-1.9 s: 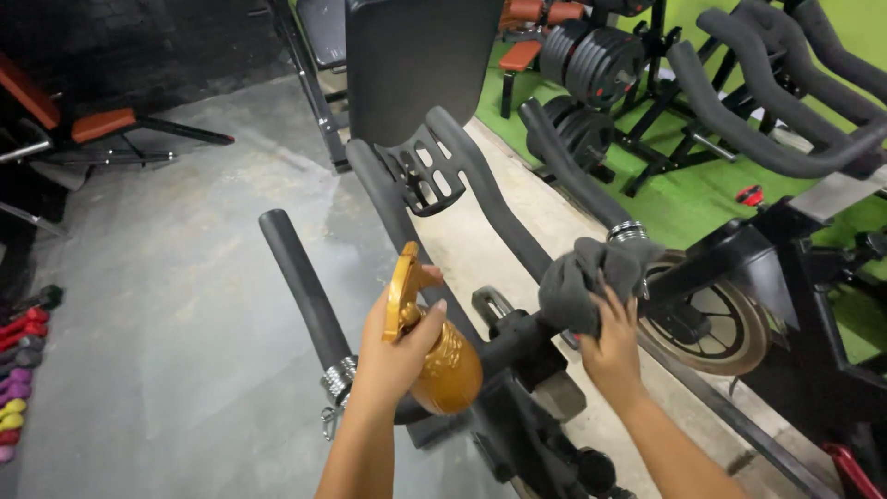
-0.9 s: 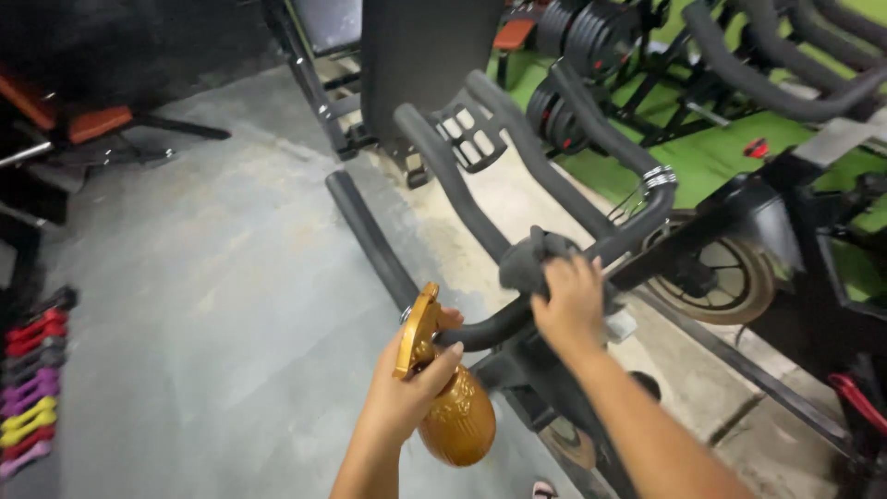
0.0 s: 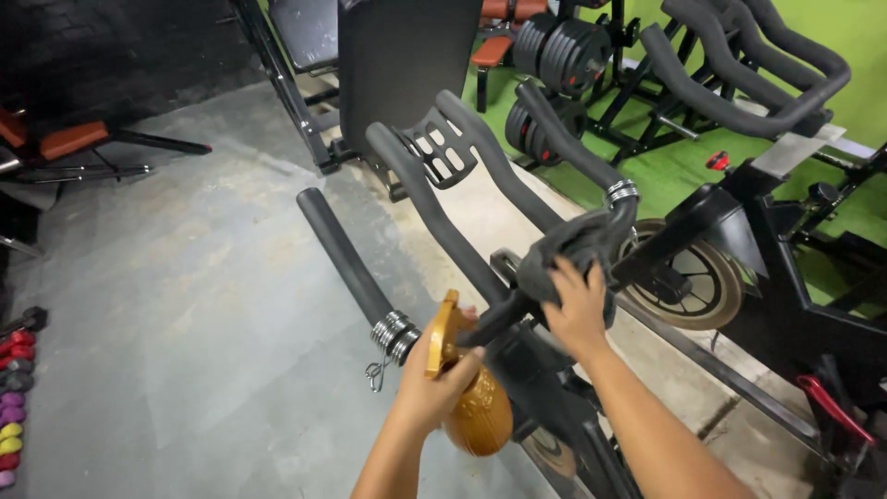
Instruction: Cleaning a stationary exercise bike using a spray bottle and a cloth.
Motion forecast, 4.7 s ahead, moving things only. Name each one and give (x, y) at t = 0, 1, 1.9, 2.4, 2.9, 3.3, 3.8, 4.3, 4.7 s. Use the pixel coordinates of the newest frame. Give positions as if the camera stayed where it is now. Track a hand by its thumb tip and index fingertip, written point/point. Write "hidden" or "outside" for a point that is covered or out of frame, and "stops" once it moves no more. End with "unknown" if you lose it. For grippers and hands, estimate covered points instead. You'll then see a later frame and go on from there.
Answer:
amber spray bottle: (471, 392) (552, 299) (487, 231) (490, 210) (475, 203) (476, 204) (476, 203) (475, 198) (470, 193)
dark gray cloth: (571, 254) (593, 205) (485, 163) (508, 184) (538, 176) (425, 122) (455, 127) (518, 179) (527, 147)
left hand: (475, 347)/(463, 309) (570, 248)/(559, 237) (471, 195)/(453, 179) (472, 180)/(458, 166) (455, 169)/(444, 160) (462, 178)/(448, 166) (464, 174)/(450, 167) (463, 167)/(448, 159) (460, 162)/(448, 155)
right hand: (549, 298)/(557, 269) (639, 175)/(601, 170) (494, 176)/(499, 125) (526, 224)/(504, 181) (554, 169)/(544, 148) (432, 120)/(421, 95) (476, 141)/(457, 119) (546, 213)/(521, 192) (541, 140)/(525, 117)

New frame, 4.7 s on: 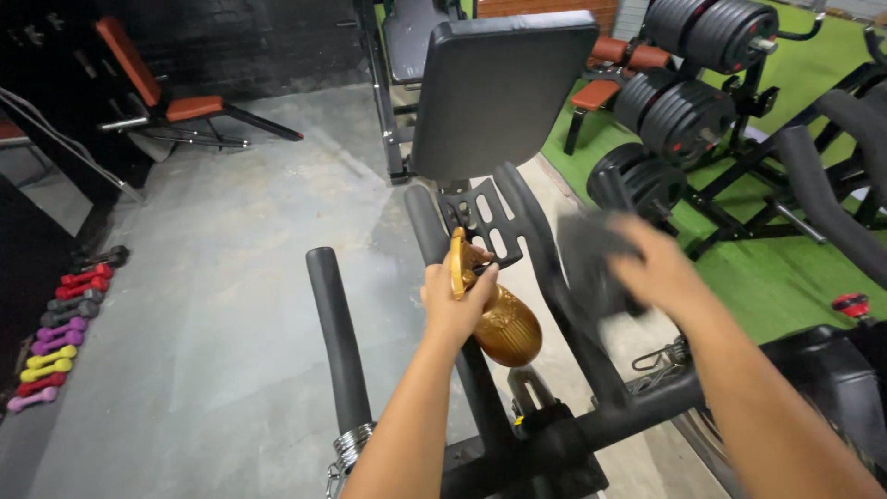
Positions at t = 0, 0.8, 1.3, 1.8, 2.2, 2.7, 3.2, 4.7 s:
amber spray bottle: (498, 312) (484, 313) (443, 329) (436, 329) (417, 342) (414, 351) (407, 372) (373, 362)
dark gray cloth: (593, 268) (535, 226) (475, 188) (535, 243) (456, 192) (450, 218) (434, 193) (478, 185)
left hand: (495, 270)/(483, 256) (476, 275)/(466, 251) (450, 277)/(434, 254) (443, 276)/(425, 233) (429, 289)/(408, 243) (422, 298)/(402, 257) (416, 319)/(391, 268) (382, 308)/(376, 280)
right hand: (614, 265)/(602, 229) (502, 271)/(485, 251) (494, 203)/(484, 167) (499, 281)/(486, 255) (438, 213)/(434, 187) (433, 274)/(423, 251) (422, 250)/(405, 219) (507, 138)/(520, 131)

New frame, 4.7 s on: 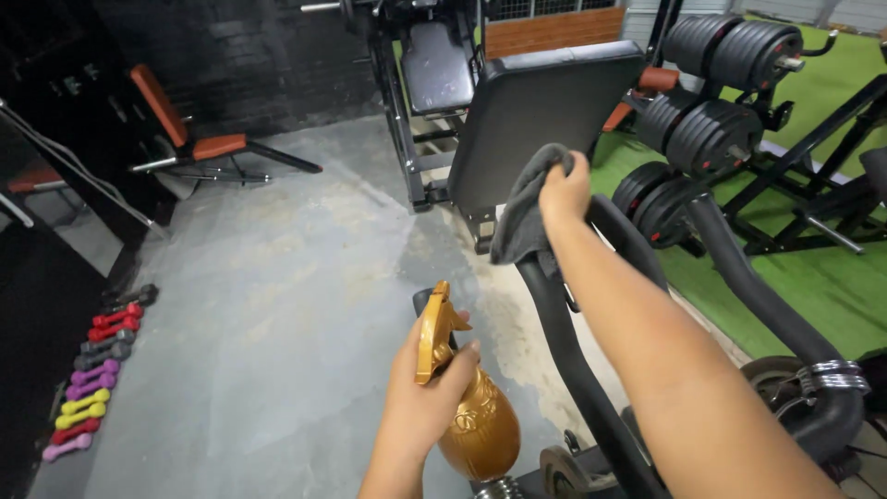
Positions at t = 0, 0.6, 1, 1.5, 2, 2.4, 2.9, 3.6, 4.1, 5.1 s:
amber spray bottle: (471, 409) (499, 418) (518, 479) outside outside outside outside outside outside outside
dark gray cloth: (527, 208) (553, 329) (541, 363) (554, 346) (536, 363) (698, 492) (661, 492) (612, 422) (645, 452) (692, 489)
left hand: (475, 348)/(462, 317) (502, 352)/(487, 323) (518, 402)/(499, 373) (538, 489)/(510, 433) outside/(524, 452) outside/(578, 493) outside/(602, 449) (612, 489)/(602, 457) (612, 497)/(609, 472) outside/(602, 480)
right hand: (557, 159)/(569, 152) (572, 291)/(532, 257) (584, 418)/(539, 402) (566, 342)/(555, 311) (553, 412)/(534, 374) (720, 489)/(690, 439) (621, 440)/(592, 405) (583, 377)/(582, 364) (635, 414)/(604, 395) (719, 467)/(715, 436)

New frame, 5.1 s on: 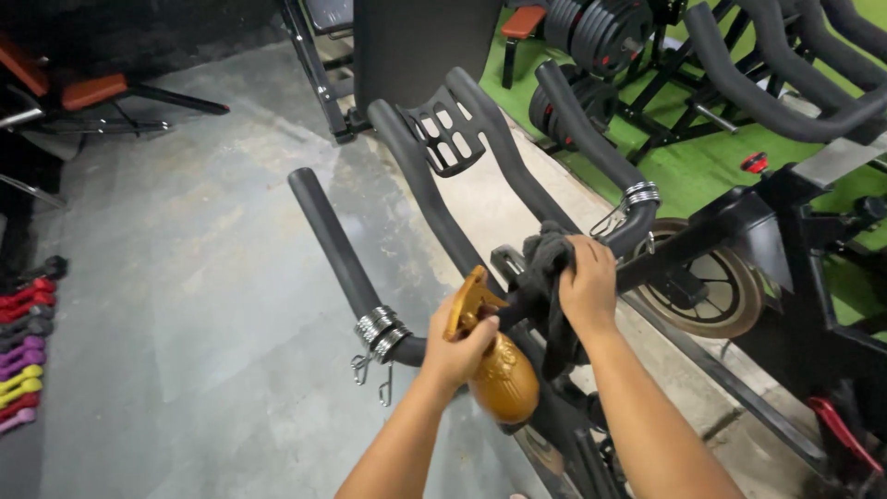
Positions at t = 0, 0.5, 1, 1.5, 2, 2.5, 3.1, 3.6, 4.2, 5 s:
amber spray bottle: (496, 362) (466, 410) (462, 443) (469, 453) (525, 452) (543, 427) (500, 394) (491, 377) (487, 371) (490, 369)
dark gray cloth: (550, 284) (535, 346) (543, 303) (565, 330) (650, 394) (569, 302) (563, 331) (618, 290) (544, 278) (518, 285)
left hand: (491, 320)/(485, 288) (462, 368)/(457, 321) (463, 399)/(462, 355) (475, 411)/(479, 371) (545, 400)/(541, 372) (555, 377)/(538, 343) (502, 352)/(496, 318) (496, 342)/(495, 306) (499, 331)/(488, 297) (494, 336)/(490, 300)
right hand: (567, 265)/(562, 243) (543, 401)/(521, 366) (534, 334)/(575, 296) (579, 308)/(589, 303) (663, 371)/(649, 345) (557, 329)/(581, 305) (588, 282)/(570, 285) (631, 259)/(640, 240) (537, 233)/(534, 223) (490, 262)/(469, 262)

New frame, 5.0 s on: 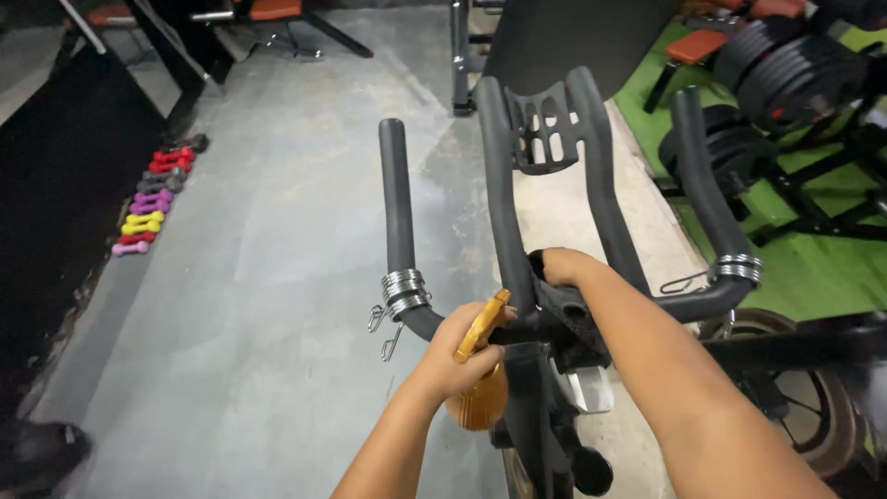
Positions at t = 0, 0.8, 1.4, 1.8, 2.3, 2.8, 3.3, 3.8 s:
amber spray bottle: (477, 381) (481, 386) (407, 410) (437, 443) (482, 466) (486, 495) outside outside
dark gray cloth: (565, 312) (574, 259) (523, 347) (607, 383) (611, 382) (600, 435) (611, 483) (598, 470)
left hand: (496, 350)/(507, 313) (496, 355)/(507, 314) (417, 379)/(429, 336) (458, 403)/(473, 352) (510, 444)/(531, 406) (508, 479)/(540, 443) (516, 494)/(552, 462) outside/(566, 469)
right hand: (545, 277)/(524, 269) (595, 226)/(588, 199) (483, 363)/(473, 330) (651, 401)/(632, 358) (603, 410)/(661, 396) (600, 481)/(640, 451) outside/(630, 474) (601, 480)/(638, 472)

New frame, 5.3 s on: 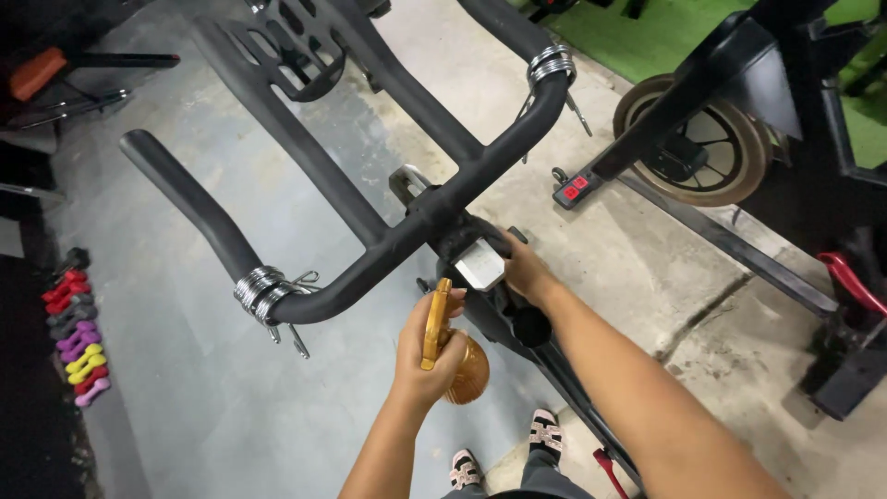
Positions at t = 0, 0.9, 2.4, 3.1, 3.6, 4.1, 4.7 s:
amber spray bottle: (457, 358) (447, 353) (392, 346) (406, 336) (410, 337) (416, 330) (431, 354)
dark gray cloth: (481, 236) (493, 245) (508, 282) (484, 278) (524, 363) (558, 314) (580, 426)
left hand: (460, 334)/(456, 292) (446, 327)/(440, 291) (399, 358)/(399, 318) (410, 351)/(413, 315) (412, 346)/(418, 313) (420, 339)/(425, 310) (435, 351)/(441, 323)
right hand: (492, 258)/(488, 232) (504, 270)/(490, 255) (467, 281)/(476, 258) (498, 301)/(495, 277) (544, 344)/(549, 325) (574, 303)/(598, 290) (596, 431)/(609, 422)

